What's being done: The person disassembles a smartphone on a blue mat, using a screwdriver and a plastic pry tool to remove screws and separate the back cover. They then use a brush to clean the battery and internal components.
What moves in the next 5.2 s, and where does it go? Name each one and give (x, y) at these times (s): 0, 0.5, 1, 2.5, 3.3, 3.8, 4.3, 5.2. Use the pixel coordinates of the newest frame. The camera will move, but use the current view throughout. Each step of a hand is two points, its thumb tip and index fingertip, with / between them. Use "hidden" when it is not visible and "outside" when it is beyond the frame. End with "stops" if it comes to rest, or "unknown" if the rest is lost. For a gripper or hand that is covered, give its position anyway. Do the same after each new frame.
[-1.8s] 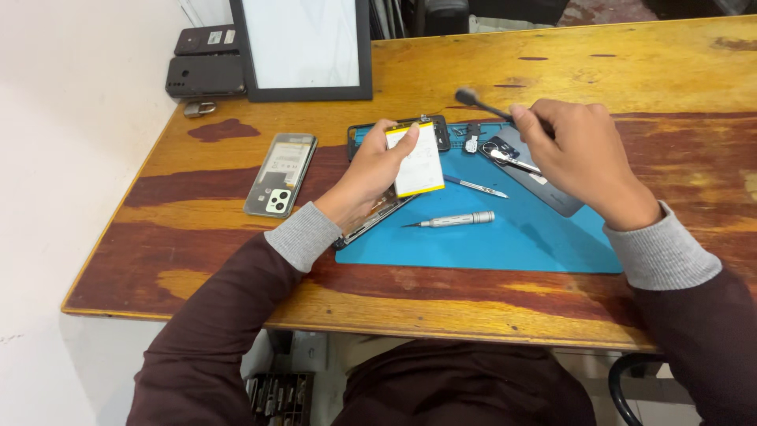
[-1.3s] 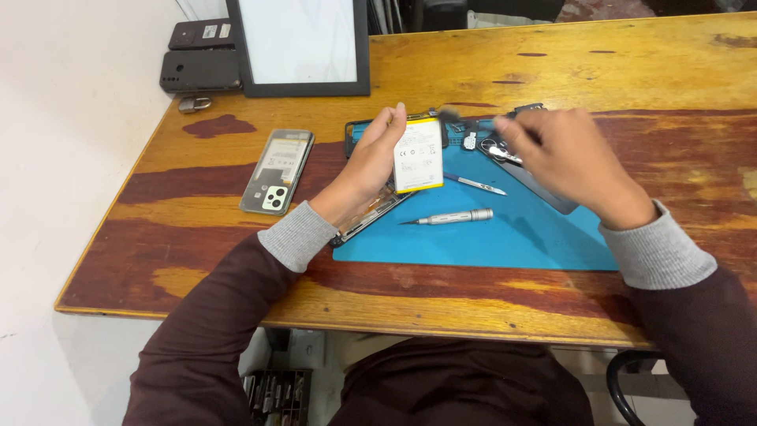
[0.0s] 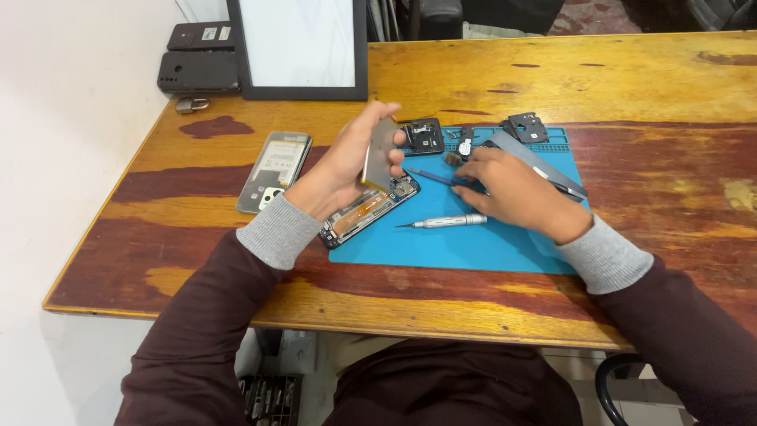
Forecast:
white phone battery with yellow edges: (378, 156) (394, 189) (400, 196) stops
blue-handled pry tool: (447, 181) (476, 159) (445, 172) (453, 179) stops
left hand: (391, 101)/(394, 117) (386, 126)/(420, 152) (392, 142)/(432, 166) stops
right hand: (458, 193)/(458, 176) (485, 159)/(479, 149) (451, 174)/(456, 170) (453, 185)/(467, 180) (437, 183)/(468, 181) (435, 181)/(476, 185) stops

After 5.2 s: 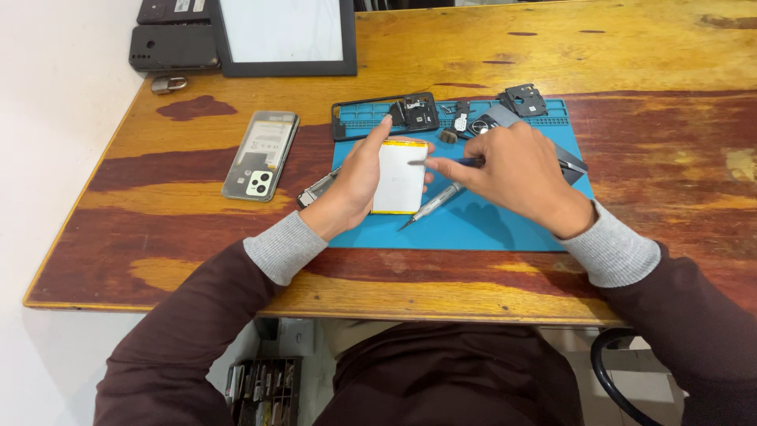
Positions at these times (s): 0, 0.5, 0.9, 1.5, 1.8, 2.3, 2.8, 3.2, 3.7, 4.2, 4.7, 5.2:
blue-handled pry tool: (452, 162) (450, 167) (450, 168) (450, 171) (450, 179) (447, 171) (448, 177) (448, 177) (450, 177) (454, 176) (452, 169) (451, 179)
right hand: (434, 166)/(473, 169) (433, 178)/(471, 175) (433, 179)/(473, 177) (431, 181)/(468, 171) (431, 191)/(467, 180) (429, 183)/(466, 173) (430, 191)/(466, 178) (433, 189)/(465, 176) (436, 191)/(468, 177) (437, 189)/(469, 175) (435, 184)/(469, 168) (436, 192)/(472, 178)

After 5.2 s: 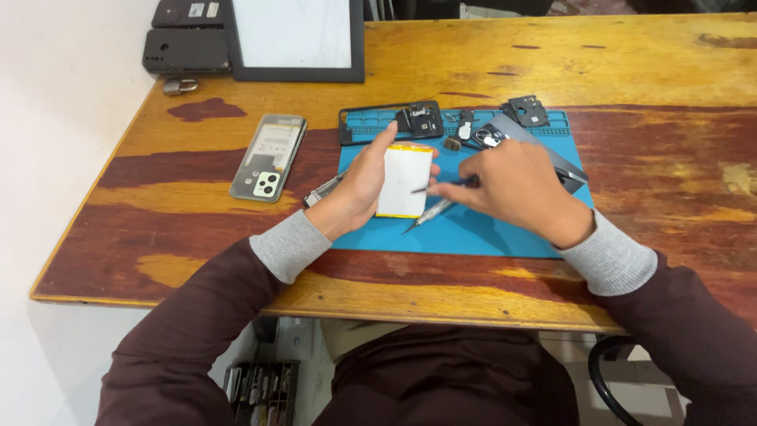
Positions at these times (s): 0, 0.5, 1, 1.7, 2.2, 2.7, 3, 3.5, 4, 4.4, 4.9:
blue-handled pry tool: (454, 185) (459, 181) (461, 173) (465, 171) (465, 167) (465, 162) (464, 162) (459, 168) (459, 174) (449, 184) (452, 190)
right hand: (440, 197)/(475, 184) (440, 192)/(473, 179) (443, 186)/(476, 176) (444, 183)/(478, 177) (447, 179)/(476, 171) (445, 172)/(477, 170) (443, 173)/(481, 173) (447, 174)/(471, 185) (446, 183)/(473, 185) (437, 193)/(467, 192) (441, 197)/(472, 195)

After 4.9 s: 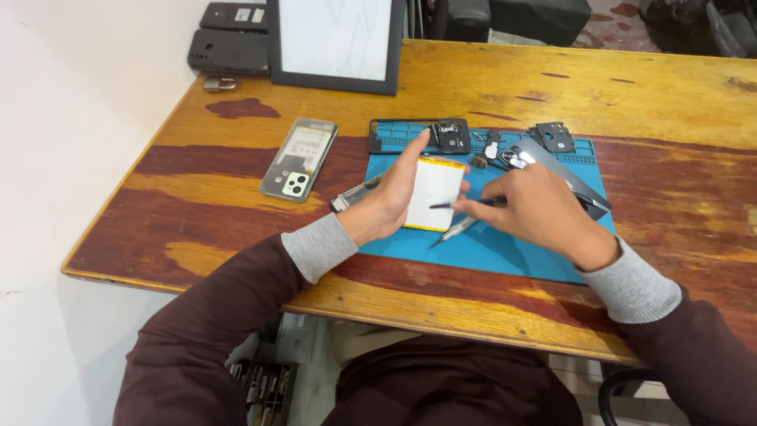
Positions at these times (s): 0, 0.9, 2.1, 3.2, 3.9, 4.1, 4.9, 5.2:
white phone battery with yellow edges: (434, 194) (441, 199) (442, 205) (443, 207) (442, 209) (436, 208) stops
blue-handled pry tool: (473, 204) (477, 183) (477, 186) (477, 185) (478, 182) (475, 184) stops
left hand: (425, 130)/(469, 168) (421, 130)/(476, 174) (436, 153)/(481, 173) (425, 132)/(482, 178) (427, 129)/(480, 182) (423, 130)/(479, 174) (421, 127)/(476, 178) (419, 123)/(477, 180)
right hand: (463, 209)/(493, 210) (463, 188)/(484, 189) (465, 189)/(499, 181) (464, 189)/(489, 189) (464, 184)/(496, 186) (462, 186)/(492, 183) stops

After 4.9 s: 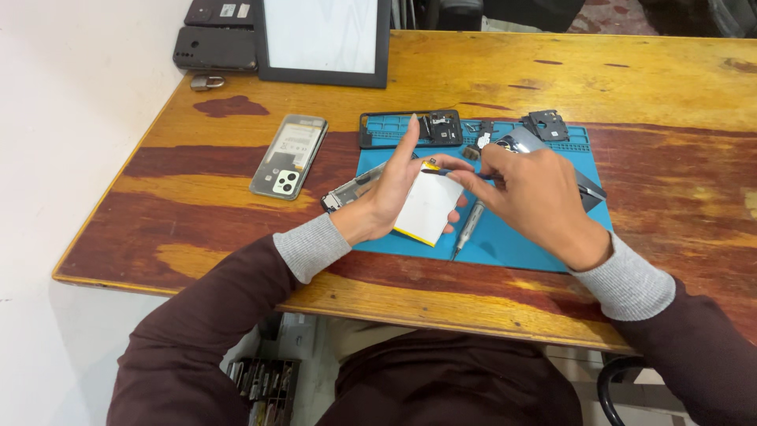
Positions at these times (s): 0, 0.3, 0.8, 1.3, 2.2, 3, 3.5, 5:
left hand: (411, 120)/(470, 172) (409, 116)/(471, 173) (406, 117)/(471, 168) (401, 117)/(472, 173) (400, 118)/(467, 169) (408, 122)/(450, 144) (405, 121)/(454, 155) (408, 128)/(452, 148)
right hand: (457, 182)/(489, 181) (456, 185)/(485, 182) (449, 193)/(482, 187) (452, 185)/(486, 187) (452, 180)/(488, 191) (454, 174)/(474, 181) (452, 174)/(470, 178) (452, 177)/(484, 175)

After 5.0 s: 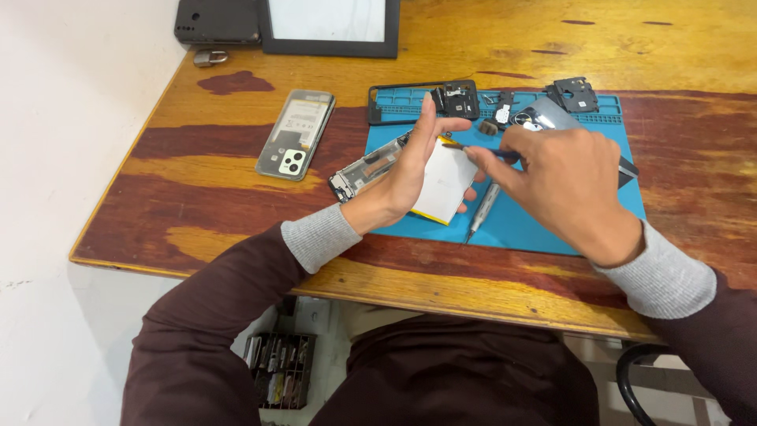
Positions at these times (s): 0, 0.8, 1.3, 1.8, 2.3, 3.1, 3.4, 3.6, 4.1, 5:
blue-handled pry tool: (490, 151) (487, 158) (483, 159) (469, 177) (470, 179) (467, 193) (463, 188) stops
left hand: (422, 105)/(472, 126) (422, 98)/(481, 134) (418, 94)/(494, 150) (424, 95)/(488, 156) (408, 93)/(476, 138) (410, 92)/(474, 140) (405, 88)/(477, 138) (398, 92)/(478, 137) (409, 86)/(483, 139) (403, 85)/(474, 140)
right hand: (471, 158)/(506, 156) (473, 162)/(502, 159) (468, 163)/(487, 158) (450, 183)/(472, 171) (450, 187)/(471, 161) (451, 201)/(473, 184) (448, 193)/(468, 172) (452, 192)/(469, 165) (451, 194)/(474, 177) (446, 193)/(469, 179)

